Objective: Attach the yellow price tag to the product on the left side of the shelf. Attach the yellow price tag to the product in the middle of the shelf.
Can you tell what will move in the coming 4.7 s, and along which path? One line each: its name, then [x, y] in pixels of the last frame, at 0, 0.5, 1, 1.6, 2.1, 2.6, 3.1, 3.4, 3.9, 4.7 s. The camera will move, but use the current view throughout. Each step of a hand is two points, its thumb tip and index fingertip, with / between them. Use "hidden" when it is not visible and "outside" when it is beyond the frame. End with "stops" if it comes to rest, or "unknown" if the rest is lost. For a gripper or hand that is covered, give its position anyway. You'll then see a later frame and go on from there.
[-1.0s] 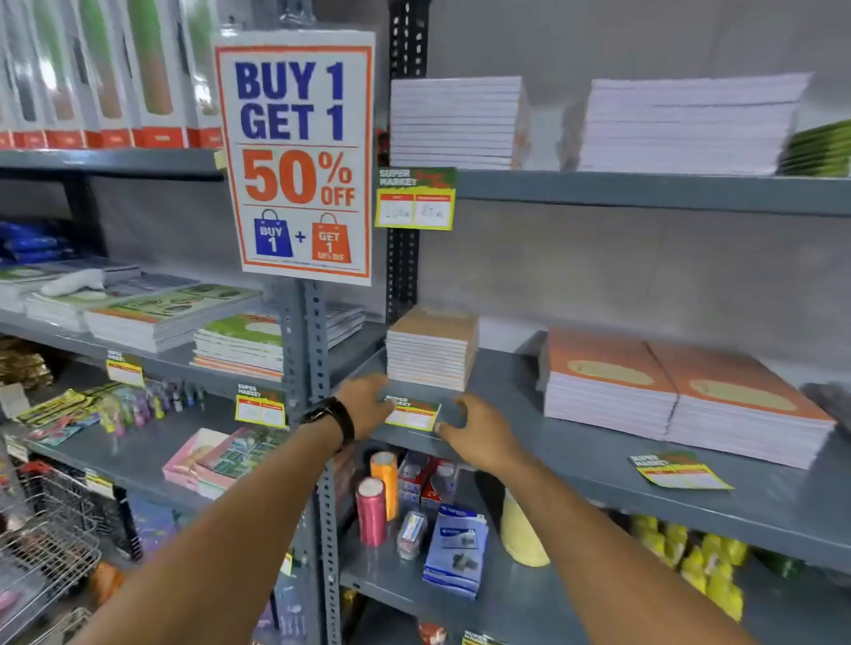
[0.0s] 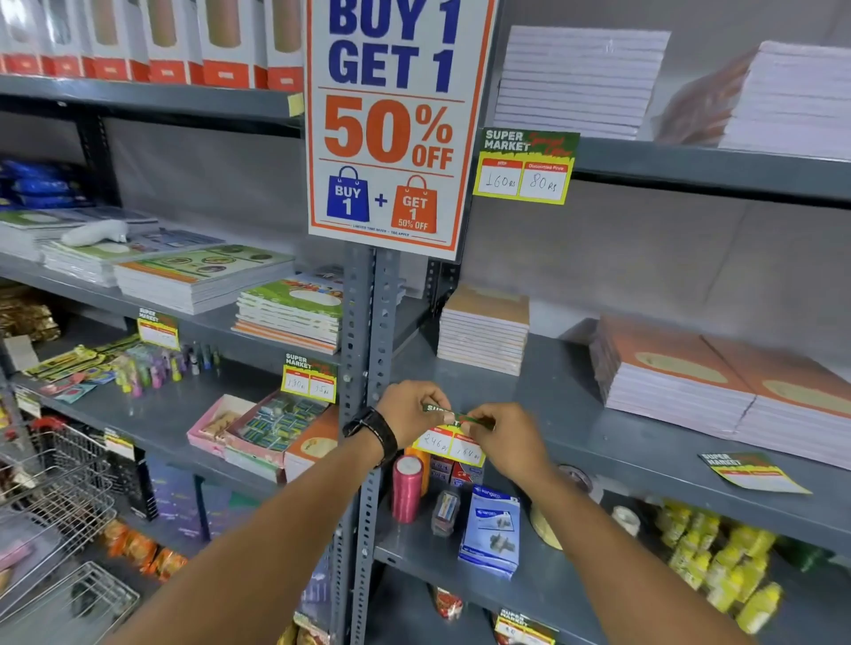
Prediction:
yellow price tag: [449, 439] [456, 434] [454, 430] [451, 427] [474, 440] [453, 429] stops
yellow price tag: [754, 472] [754, 472] [754, 472] [754, 472] [754, 472] [740, 471] [767, 467] [780, 514] [768, 528] [751, 519]
left hand: [451, 420]/[445, 414] [450, 413]/[449, 413] [445, 408]/[444, 401] [436, 410]/[439, 398] [475, 420]/[469, 388] [719, 458]/[672, 437] [768, 463]/[764, 454] [784, 513]/[782, 503] [768, 523]/[758, 515] [748, 509]/[742, 491]
right hand: [465, 425]/[463, 425] [470, 419]/[470, 423] [472, 419]/[484, 412] [466, 419]/[476, 404] [522, 415]/[533, 413] [795, 474]/[792, 455] [786, 473]/[788, 464] [808, 515]/[835, 532] [799, 532]/[803, 534] [760, 520]/[799, 501]

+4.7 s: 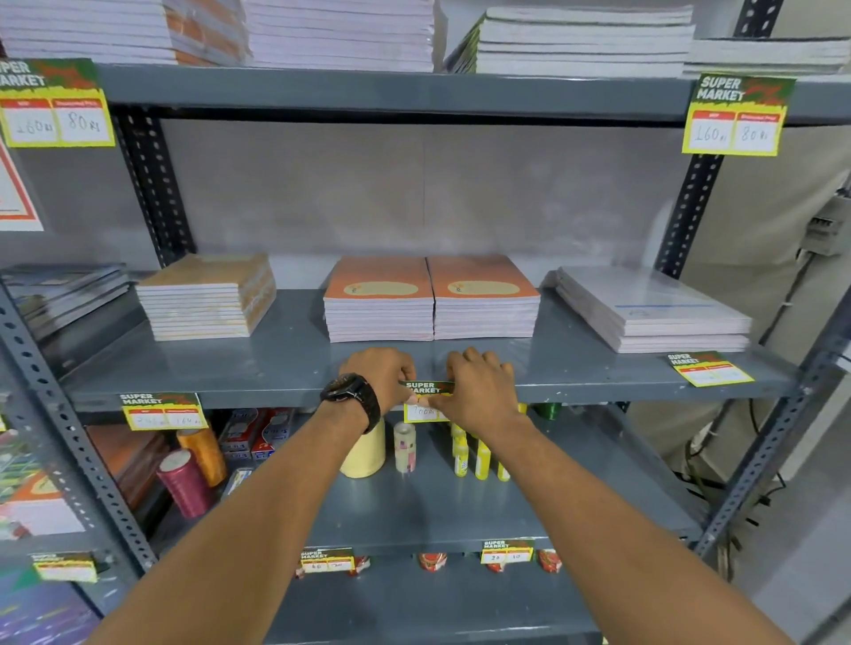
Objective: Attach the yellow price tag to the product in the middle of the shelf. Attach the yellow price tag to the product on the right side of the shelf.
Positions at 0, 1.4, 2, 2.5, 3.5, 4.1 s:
yellow price tag: [709, 368] [712, 367] [744, 394] [738, 405] [734, 404] [731, 400]
left hand: [416, 394]/[410, 381] [699, 366]/[678, 359] [724, 385]/[720, 383] [718, 394]/[707, 388] [717, 391]/[695, 373] [710, 390]/[694, 373]
right hand: [424, 399]/[453, 374] [719, 376]/[725, 356] [742, 384]/[743, 382] [731, 400]/[736, 392] [718, 390]/[740, 381] [743, 383]/[738, 374]

